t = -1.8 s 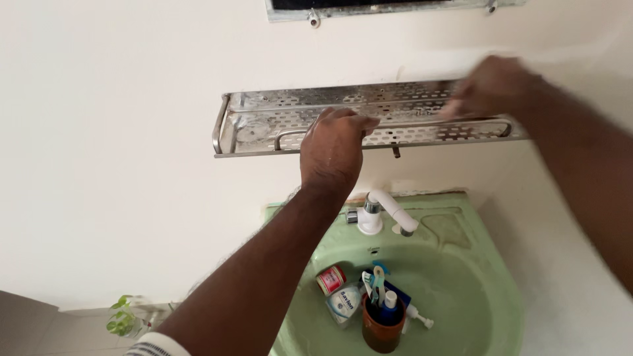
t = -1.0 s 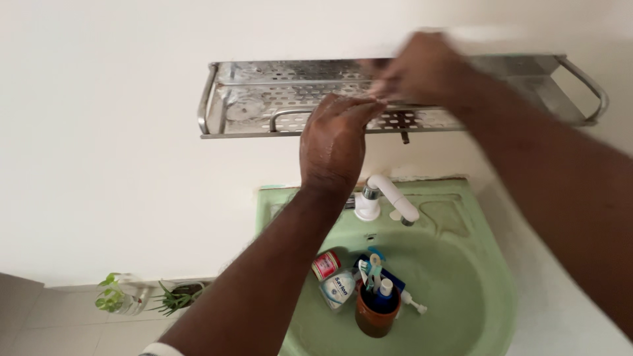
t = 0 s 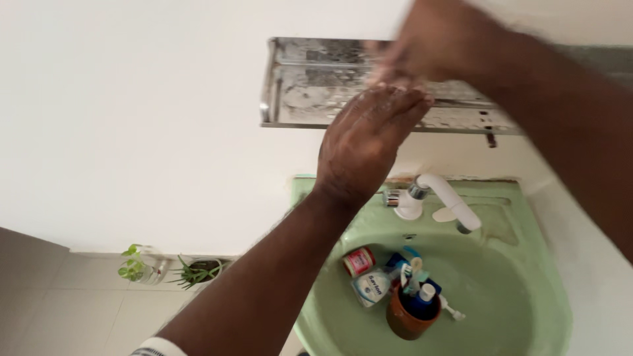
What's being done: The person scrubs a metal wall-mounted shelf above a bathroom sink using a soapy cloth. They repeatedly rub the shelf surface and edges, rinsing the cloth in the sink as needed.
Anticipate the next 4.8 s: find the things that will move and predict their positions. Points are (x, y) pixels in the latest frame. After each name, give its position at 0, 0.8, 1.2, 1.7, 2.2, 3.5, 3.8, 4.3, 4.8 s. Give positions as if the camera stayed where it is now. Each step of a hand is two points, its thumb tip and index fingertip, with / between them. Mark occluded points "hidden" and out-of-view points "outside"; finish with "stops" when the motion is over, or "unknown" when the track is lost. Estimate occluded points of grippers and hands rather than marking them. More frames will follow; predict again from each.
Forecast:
peach soapy scrubbing cloth: (381, 75) (340, 82) (301, 104) (298, 74) (291, 92) (604, 100) (583, 93) (623, 103) (618, 120)
left hand: (408, 121)/(424, 103) (391, 159)/(420, 103) (388, 172)/(422, 107) (399, 171)/(412, 118) (408, 178)/(410, 115) (505, 166)/(540, 98) (512, 162)/(540, 94) (519, 165)/(555, 97) (522, 171)/(569, 103)
right hand: (382, 68)/(385, 68) (333, 80)/(336, 84) (316, 99)/(314, 101) (306, 75)/(299, 82) (300, 89)/(308, 109) (578, 100)/(578, 86) (581, 94)/(592, 92) (611, 107)/(618, 99) (624, 126)/(608, 114)

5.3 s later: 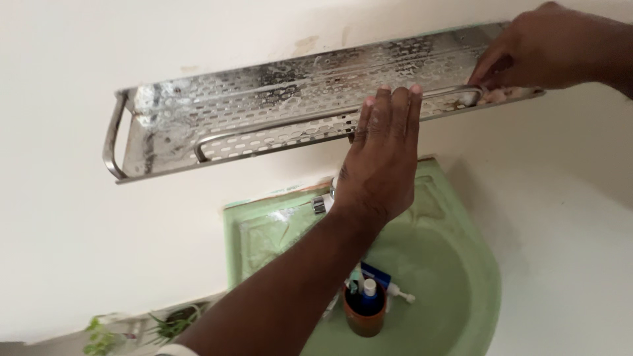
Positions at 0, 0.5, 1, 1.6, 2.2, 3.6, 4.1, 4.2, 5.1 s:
peach soapy scrubbing cloth: (496, 95) (516, 90) (456, 98) (463, 102) (457, 92) (440, 78) (423, 84) (358, 89) (429, 85)
left hand: (398, 154)/(408, 89) (402, 162)/(418, 85) (404, 165)/(419, 87) (418, 164)/(429, 86) (412, 171)/(430, 94) (309, 122)/(311, 79) (307, 125)/(302, 72) (307, 128)/(298, 74) (298, 123)/(299, 69)
right hand: (494, 84)/(488, 79) (494, 84)/(500, 82) (452, 84)/(452, 76) (453, 94)/(446, 87) (466, 93)/(460, 91) (408, 125)/(427, 84) (364, 123)/(388, 83) (342, 133)/(362, 92) (382, 124)/(404, 82)

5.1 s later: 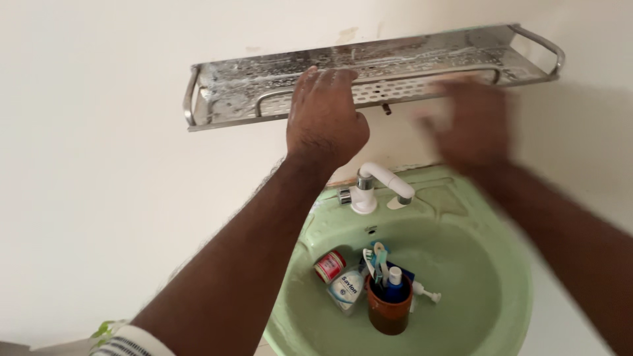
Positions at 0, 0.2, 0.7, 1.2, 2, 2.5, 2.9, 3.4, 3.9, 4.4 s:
peach soapy scrubbing cloth: (455, 84) (433, 83) (433, 79) (455, 77) (443, 80) (385, 96) (461, 74) (408, 91) hidden hidden
left hand: (346, 115)/(348, 73) (349, 117)/(349, 74) (358, 113)/(358, 72) (369, 113)/(366, 74) (358, 116)/(371, 68) (359, 91)/(356, 82) (317, 95)/(321, 80) (322, 95)/(327, 81) (313, 95)/(321, 83) (309, 98)/(317, 82)
right hand: (415, 119)/(432, 84) (401, 121)/(421, 88) (410, 119)/(430, 81) (438, 116)/(456, 84) (405, 109)/(420, 78) (364, 142)/(374, 103) (434, 116)/(455, 78) (386, 135)/(401, 88) (302, 161)/(303, 124) (288, 166)/(284, 125)

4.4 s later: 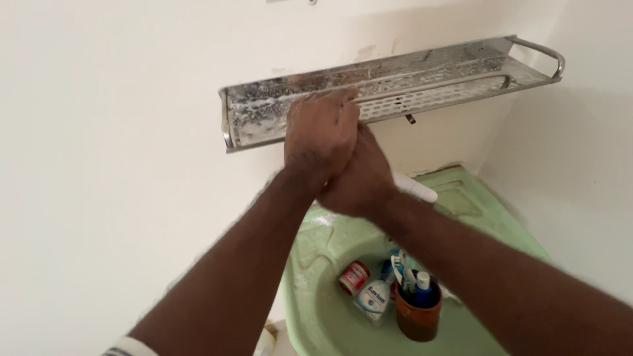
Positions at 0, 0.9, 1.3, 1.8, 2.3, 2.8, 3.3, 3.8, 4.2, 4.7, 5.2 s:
peach soapy scrubbing cloth: hidden (485, 86) (474, 81) (452, 94) (498, 82) (481, 90) (490, 87) (462, 89) (465, 89) (481, 86) (444, 88)
left hand: (349, 107)/(353, 92) (371, 104)/(370, 89) (404, 99)/(393, 81) (435, 97)/(428, 79) (445, 93)/(434, 77) (457, 97)/(445, 78) (457, 95)/(443, 75) (449, 97)/(438, 80) stops
right hand: (319, 174)/(318, 133) (460, 135)/(484, 87) (438, 136)/(458, 88) (465, 106)/(454, 99) (522, 84)/(507, 82) (499, 106)/(493, 86) (502, 80)/(489, 81) (473, 73)/(461, 73) (476, 78)/(469, 70) (485, 83)/(477, 72) (451, 69)/(455, 71)

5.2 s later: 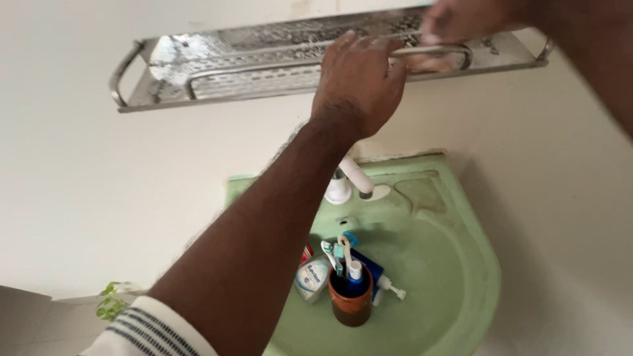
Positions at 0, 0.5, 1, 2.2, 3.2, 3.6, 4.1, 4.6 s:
peach soapy scrubbing cloth: (430, 57) (478, 60) (474, 53) hidden (495, 45) (470, 42) (376, 63) (369, 68)
left hand: (400, 63)/(398, 47) (409, 83)/(413, 42) (423, 83)/(425, 34) (423, 88)/(434, 34) (375, 98)/(383, 37) (375, 113)/(384, 105) (326, 130)/(340, 128) (337, 100)/(347, 100)
right hand: (440, 34)/(447, 36) (496, 59)/(492, 54) (479, 86)/(485, 74) unknown

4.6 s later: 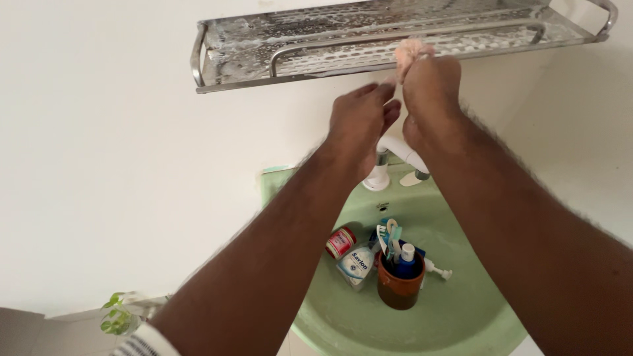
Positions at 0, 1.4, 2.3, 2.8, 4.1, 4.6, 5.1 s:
peach soapy scrubbing cloth: (411, 53) (301, 62) (264, 66) (229, 86) (212, 49) (205, 53) (194, 44)
left hand: (390, 85)/(394, 86) (271, 119)/(277, 114) (215, 132)/(218, 125) (196, 118)/(214, 115) (201, 55)/(196, 49) (195, 61)/(189, 59) (188, 52)/(181, 59)
right hand: (420, 61)/(409, 59) (303, 70)/(307, 58) (238, 75)/(247, 68) (232, 98)/(228, 88) (233, 128)/(236, 128) (228, 135)/(230, 135) (224, 140)/(228, 140)

